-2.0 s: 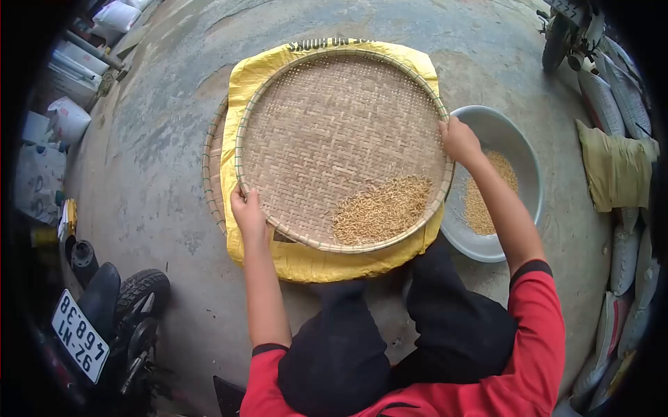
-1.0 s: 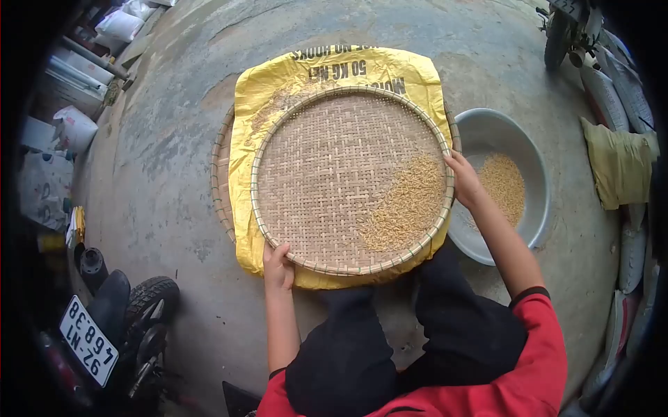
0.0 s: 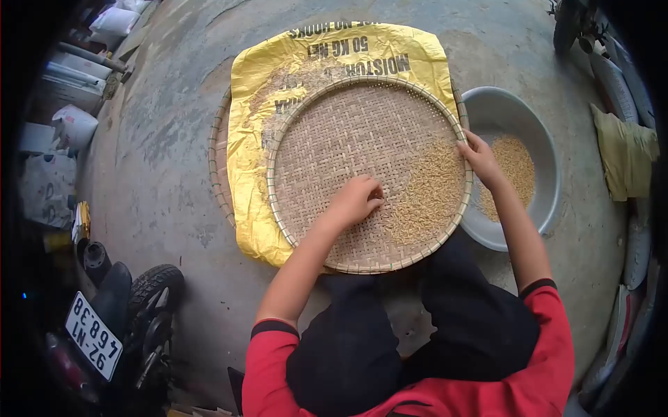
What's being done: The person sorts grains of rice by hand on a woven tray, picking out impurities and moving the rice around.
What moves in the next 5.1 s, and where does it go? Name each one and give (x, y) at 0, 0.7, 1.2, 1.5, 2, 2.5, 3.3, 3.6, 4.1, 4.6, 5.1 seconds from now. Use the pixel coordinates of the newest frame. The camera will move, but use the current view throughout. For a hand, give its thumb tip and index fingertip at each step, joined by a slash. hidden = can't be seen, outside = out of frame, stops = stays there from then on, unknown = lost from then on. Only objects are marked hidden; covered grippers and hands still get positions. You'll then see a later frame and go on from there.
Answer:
left hand: (380, 201)/(376, 194) (384, 198)/(378, 194) (408, 182)/(410, 169) (391, 205)/(389, 197) (412, 191)/(412, 183) (399, 184)/(397, 174) (382, 221)/(379, 213) (382, 220)/(379, 214) (491, 196)/(500, 181) (381, 188)/(380, 176) (388, 211)/(387, 202)

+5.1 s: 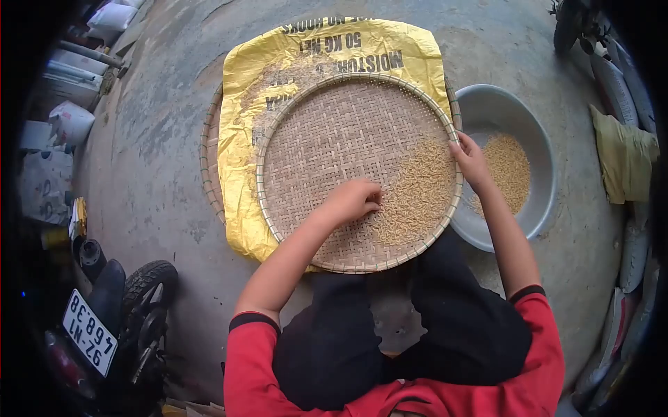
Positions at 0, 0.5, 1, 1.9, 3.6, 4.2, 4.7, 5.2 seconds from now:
left hand: (376, 209)/(375, 201) (378, 208)/(375, 201) (400, 182)/(407, 167) (383, 191)/(382, 184) (387, 198)/(383, 193) (414, 174)/(416, 172) (379, 199)/(380, 191) (383, 204)/(381, 199)

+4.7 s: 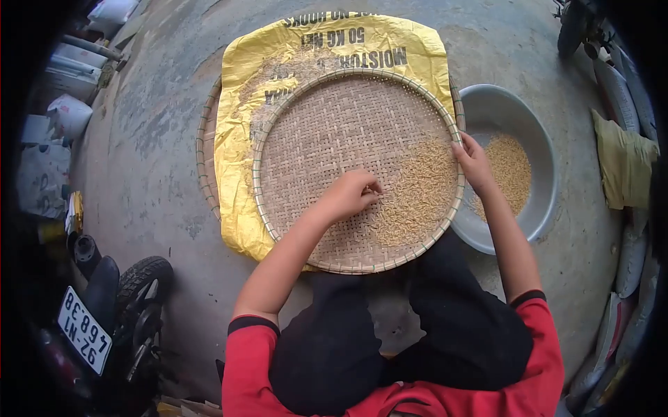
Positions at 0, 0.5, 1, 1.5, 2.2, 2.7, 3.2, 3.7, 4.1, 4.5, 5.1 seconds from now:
left hand: (379, 198)/(381, 189) (383, 203)/(381, 198) (441, 171)/(448, 158) (385, 195)/(381, 189) (448, 187)/(451, 175) (385, 181)/(385, 175) (388, 190)/(386, 185) (389, 186)/(386, 181) (392, 189)/(391, 183) (391, 186)/(391, 179) (414, 173)/(410, 165)

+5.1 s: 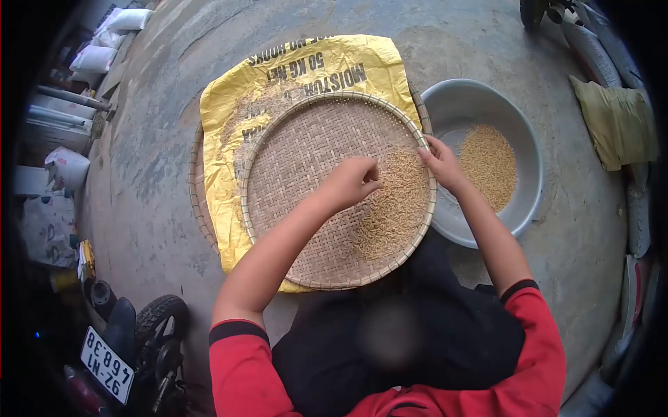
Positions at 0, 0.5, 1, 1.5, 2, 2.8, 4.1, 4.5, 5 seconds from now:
left hand: (380, 186)/(376, 179) (423, 155)/(427, 137) (368, 208)/(368, 200) (368, 205)/(368, 200) (368, 205)/(366, 200) (420, 157)/(429, 136) (363, 204)/(361, 200) stops

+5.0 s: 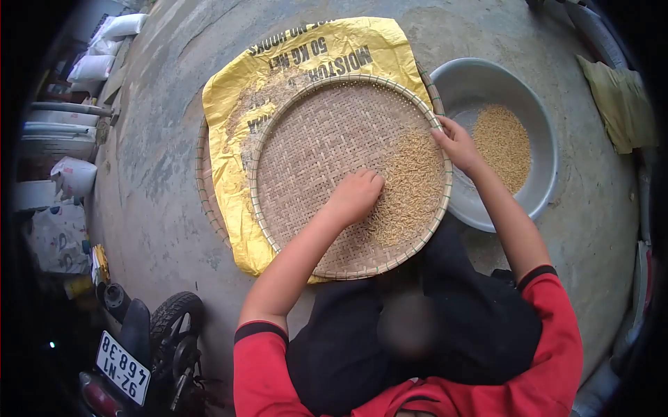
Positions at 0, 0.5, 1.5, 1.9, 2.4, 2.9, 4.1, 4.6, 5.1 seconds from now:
left hand: (376, 193)/(376, 188) (425, 144)/(431, 117) (424, 159)/(427, 165) (386, 178)/(381, 167) (381, 189)/(380, 174) (385, 190)/(382, 183) (406, 150)/(410, 139) (380, 189)/(378, 180) (378, 188)/(377, 181)

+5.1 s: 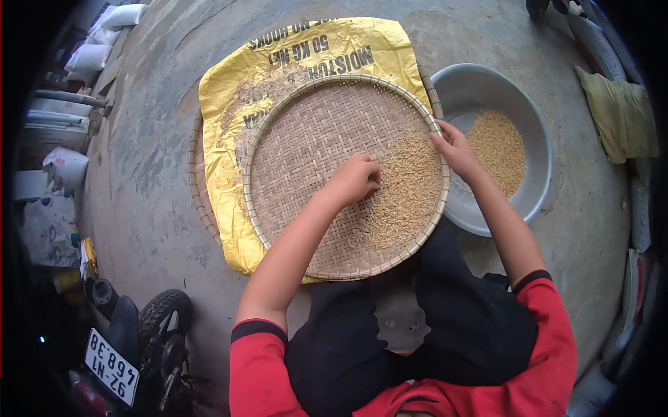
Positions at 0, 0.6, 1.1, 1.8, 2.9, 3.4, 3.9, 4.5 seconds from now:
left hand: (375, 188)/(375, 182) (443, 161)/(452, 128) (377, 188)/(377, 176) (379, 185)/(381, 176) (466, 150)/(479, 136) (383, 185)/(380, 176) (389, 186)/(385, 181) (485, 147)/(500, 121)

